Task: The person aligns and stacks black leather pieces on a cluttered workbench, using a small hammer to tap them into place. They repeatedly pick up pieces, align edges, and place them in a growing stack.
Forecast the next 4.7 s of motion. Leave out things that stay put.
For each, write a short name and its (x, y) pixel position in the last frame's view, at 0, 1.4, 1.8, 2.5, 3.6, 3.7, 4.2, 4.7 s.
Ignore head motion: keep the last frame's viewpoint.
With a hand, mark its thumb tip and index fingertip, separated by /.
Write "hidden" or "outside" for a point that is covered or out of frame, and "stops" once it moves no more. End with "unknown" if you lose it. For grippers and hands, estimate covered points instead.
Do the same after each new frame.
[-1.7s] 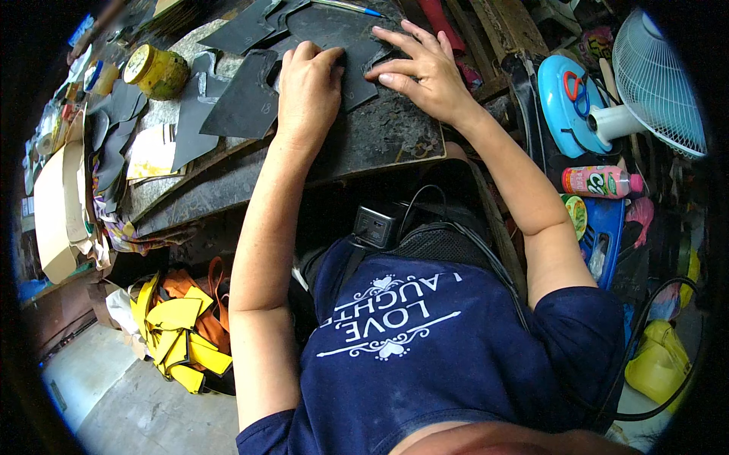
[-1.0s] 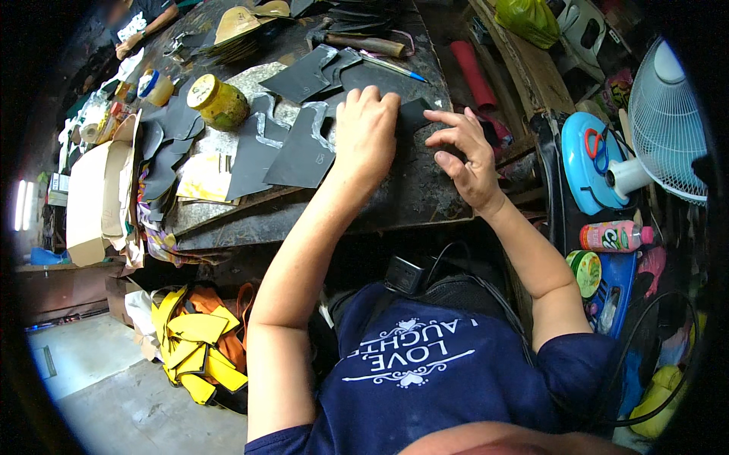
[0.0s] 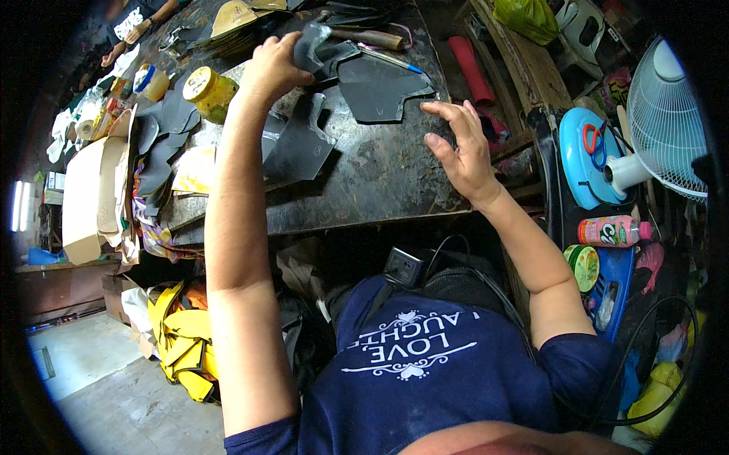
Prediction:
black notched leather piece: (308, 50) hidden (399, 155) (400, 153) (402, 152) (409, 146) (400, 153) (400, 153)
right hand: (427, 138)/(427, 106) (415, 178)/(414, 149) (419, 184)/(413, 147) (432, 192)/(424, 167) (467, 108)/(434, 105) (464, 99)/(433, 100) (400, 100)/(393, 57) (271, 91)/(255, 40)

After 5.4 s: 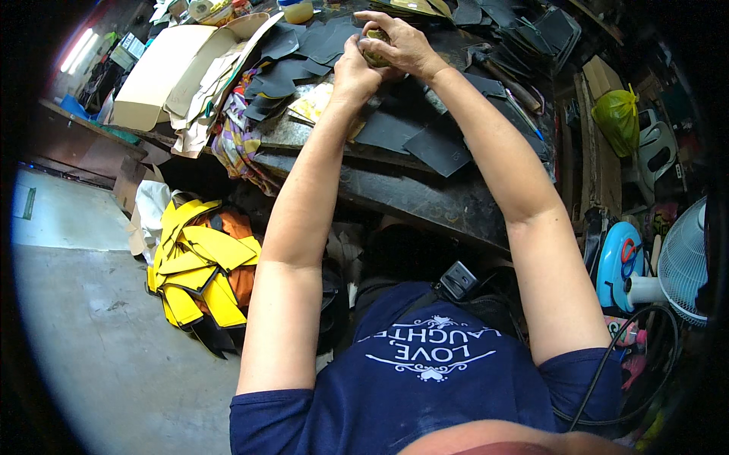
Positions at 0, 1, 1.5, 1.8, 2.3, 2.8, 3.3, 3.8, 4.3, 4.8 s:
yellow glue jar: (377, 48) (389, 50) (385, 49) (387, 51) (381, 50) (405, 40) (442, 28) (449, 34) stops
left hand: (401, 71)/(356, 34) (405, 70)/(350, 33) (406, 72)/(348, 34) (403, 73)/(348, 33) (395, 68)/(346, 30) (419, 58)/(381, 13) (452, 49)/(412, 7) (386, 88)/(380, 63) (321, 118)/(321, 108) (360, 144)/(361, 125)
right hand: (360, 41)/(355, 12) (379, 48)/(365, 21) (372, 45)/(377, 27) (386, 40)/(387, 24) (416, 80)/(415, 74) (473, 188)/(480, 164) (482, 187)/(476, 176) (472, 201)/(469, 203) (477, 196)/(470, 193) (471, 199)/(465, 193)

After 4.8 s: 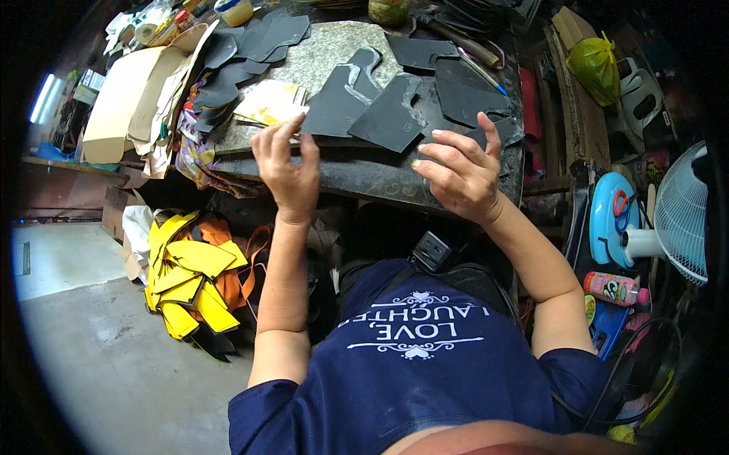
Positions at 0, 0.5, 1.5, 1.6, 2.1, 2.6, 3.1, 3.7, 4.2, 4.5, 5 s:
small black leather piece: (285, 31) (285, 31) (285, 31) (285, 31) (310, 18) (331, 22) (360, 34) stops
left hand: (305, 134)/(301, 115) (300, 129)/(291, 110) (284, 62)/(260, 47) (284, 62)/(261, 46) (299, 44)/(284, 28) (318, 46)/(303, 21) (331, 37)/(308, 20) (320, 57)/(298, 36) (288, 49)/(267, 35) (310, 57)/(292, 35) (212, 67)/(211, 57)

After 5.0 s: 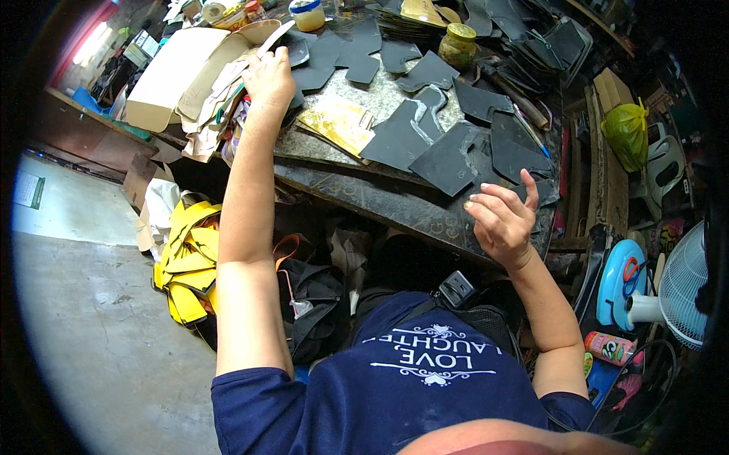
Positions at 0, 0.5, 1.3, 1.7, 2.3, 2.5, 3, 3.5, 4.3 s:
small rounded black leather piece: (295, 52) (301, 46) (372, 53) stops
bunch of long black leather pieces: (318, 63) (318, 63) (318, 63) (312, 52) (285, 17) (394, 70) (533, 206) (598, 239) (588, 217)
left hand: (279, 66)/(280, 55) (281, 56)/(279, 44) (301, 87)/(272, 67) (285, 71)/(264, 52) (242, 60)/(224, 57) (322, 98)/(302, 75) (496, 222)/(491, 179) (481, 225)/(487, 209) (447, 196)/(453, 181)
right hand: (475, 208)/(469, 205) (477, 208)/(470, 204) (478, 207)/(471, 202) (477, 208)/(470, 201) (467, 213)/(460, 210) (461, 221)/(459, 207) (540, 215)/(533, 204) (606, 248)/(601, 236) (581, 233)/(577, 219)

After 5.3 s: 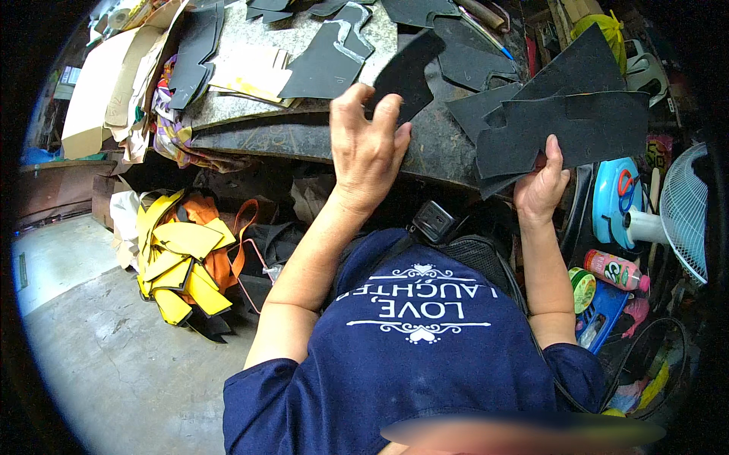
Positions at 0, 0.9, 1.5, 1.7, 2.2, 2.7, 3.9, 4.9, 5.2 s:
black notched leather piece: (476, 111) (476, 111) (476, 111) (476, 111) (487, 112) (445, 19) outside stops
black notched leather piece: (406, 77) (242, 32) stops
black notched leather piece: (322, 65) (322, 65) (345, 53) (355, 52) (370, 66) (370, 66) (367, 54) (493, 149) (488, 151)
bunch of long black leather pieces: (558, 119) (557, 114) (561, 122) (563, 131) (567, 146) (562, 137) (544, 115) (528, 129) (518, 120)
left hand: (405, 127)/(396, 97) (232, 53)/(212, 41) (350, 77)/(326, 25) (352, 78)/(333, 22) (457, 122)/(459, 80) (417, 30)/outside (358, 85)/(322, 34) (425, 104)/(419, 82) (431, 106)/(424, 82)
right hand: (551, 140)/(547, 122) (544, 141)/(542, 127) (546, 139)/(542, 125) (554, 143)/(549, 126) (567, 160)/(553, 140) (550, 159)/(547, 140) (538, 140)/(530, 135) (547, 137)/(542, 130) (540, 133)/(528, 120)

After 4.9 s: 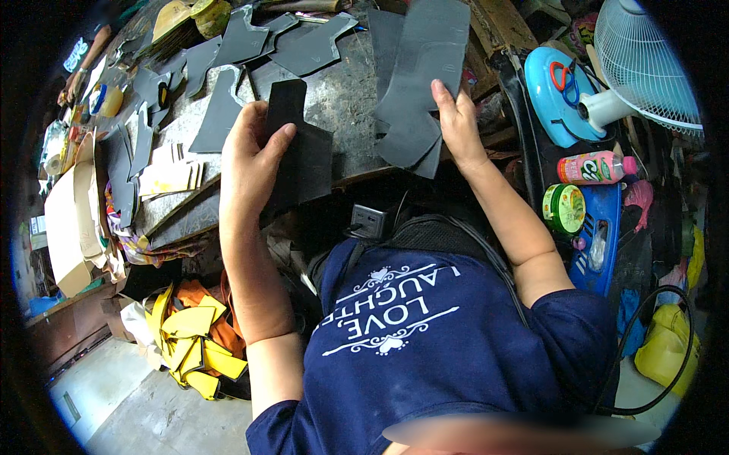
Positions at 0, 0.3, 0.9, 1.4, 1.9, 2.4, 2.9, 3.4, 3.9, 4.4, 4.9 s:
black notched leather piece: (298, 148) (290, 155) (276, 172) (291, 199) (290, 203) (294, 206) (302, 200) (313, 192) (302, 193) (300, 207) hidden
bunch of long black leather pieces: (419, 82) (402, 80) (418, 64) (373, 63) (370, 67) (365, 72) (356, 58) (359, 59) (356, 66) (350, 71) (335, 70)
left hand: (292, 125)/(280, 108) (296, 124)/(286, 105) (299, 131)/(303, 100) (321, 137)/(321, 99) (323, 140)/(322, 99) (306, 96)/(317, 101) (333, 75)/(347, 80) (346, 78)/(346, 86) (329, 117)/(336, 96) (320, 130)/(333, 108) unknown
right hand: (433, 79)/(431, 74) (422, 80)/(410, 74) (463, 40)/(421, 38) (362, 76)/(359, 52) (357, 76)/(356, 52) (356, 74)/(355, 48) (367, 78)/(352, 53) (361, 86)/(357, 55) (363, 84)/(357, 51) (351, 83)/(348, 42) (336, 83)/(336, 35)

